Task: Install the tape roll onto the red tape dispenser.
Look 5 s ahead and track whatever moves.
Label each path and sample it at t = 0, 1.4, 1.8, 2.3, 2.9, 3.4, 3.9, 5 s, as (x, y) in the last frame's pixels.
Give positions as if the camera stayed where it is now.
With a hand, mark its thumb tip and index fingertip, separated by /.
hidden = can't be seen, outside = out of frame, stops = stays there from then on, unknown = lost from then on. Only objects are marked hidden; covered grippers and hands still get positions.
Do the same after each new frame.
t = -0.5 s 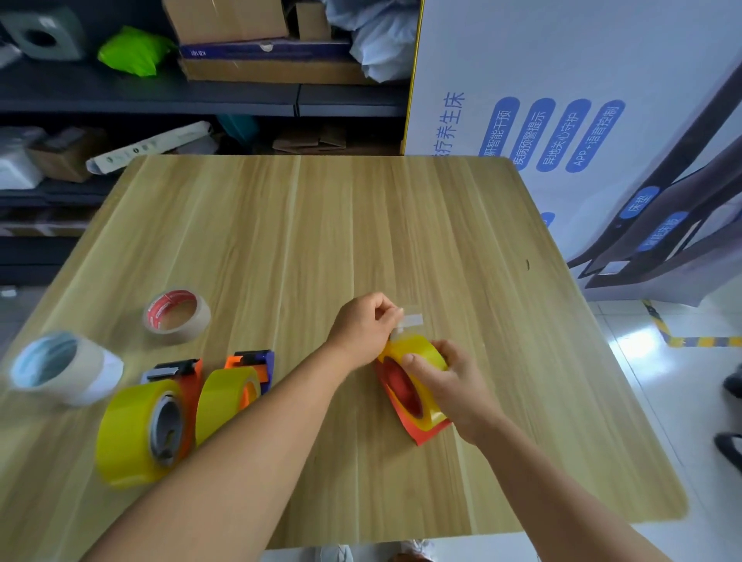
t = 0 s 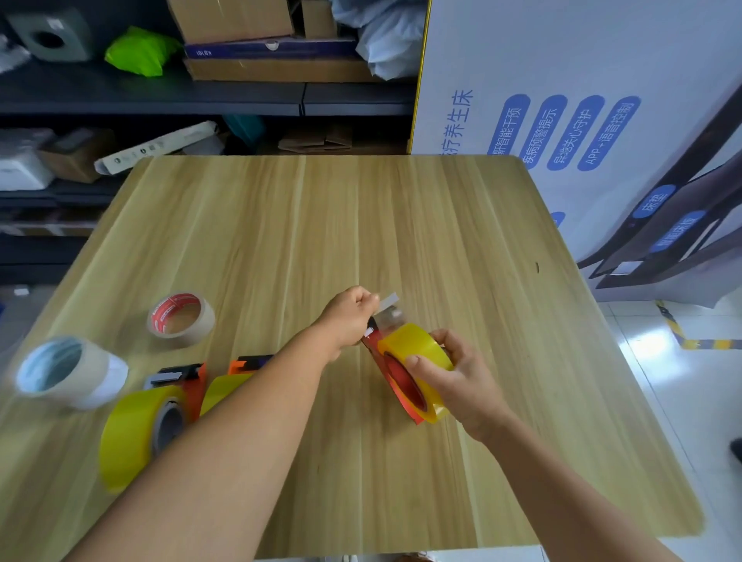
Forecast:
red tape dispenser: (392, 365) (391, 330) (390, 338) (379, 331) (377, 307) (370, 313) (371, 294) (363, 321)
yellow tape roll: (415, 369) (400, 372) (396, 382) (393, 369) (397, 350) (396, 358) (396, 341) (384, 376)
left hand: (377, 295)/(376, 308) (362, 258)/(370, 274) (361, 256)/(368, 271) (335, 248)/(342, 259) (330, 183)/(340, 200) (358, 172)/(364, 193) (314, 124)/(325, 142) (358, 340)/(373, 353)
right hand: (406, 361)/(416, 352) (376, 362)/(398, 316) (374, 370)/(394, 323) (369, 360)/(380, 349) (376, 375)/(379, 366) (391, 351)/(380, 376) (386, 386)/(386, 366) (366, 408)/(363, 405)

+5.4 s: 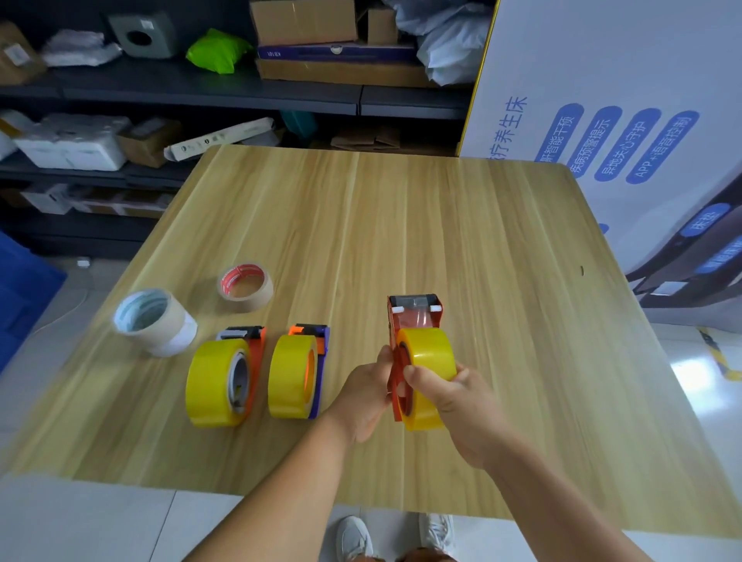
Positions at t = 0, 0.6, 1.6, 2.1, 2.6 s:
red tape dispenser: (408, 338) (389, 389) (377, 371) stops
yellow tape roll: (425, 374) (402, 413) (379, 374) stops
left hand: (392, 341)/(419, 371) (376, 391)/(398, 408) (347, 368)/(370, 393) (359, 358)/(365, 357) (361, 353)/(362, 354)
right hand: (401, 376)/(394, 379) (375, 390)/(380, 402) (351, 339)/(364, 361) (359, 335)/(373, 371) (368, 345)/(377, 378)

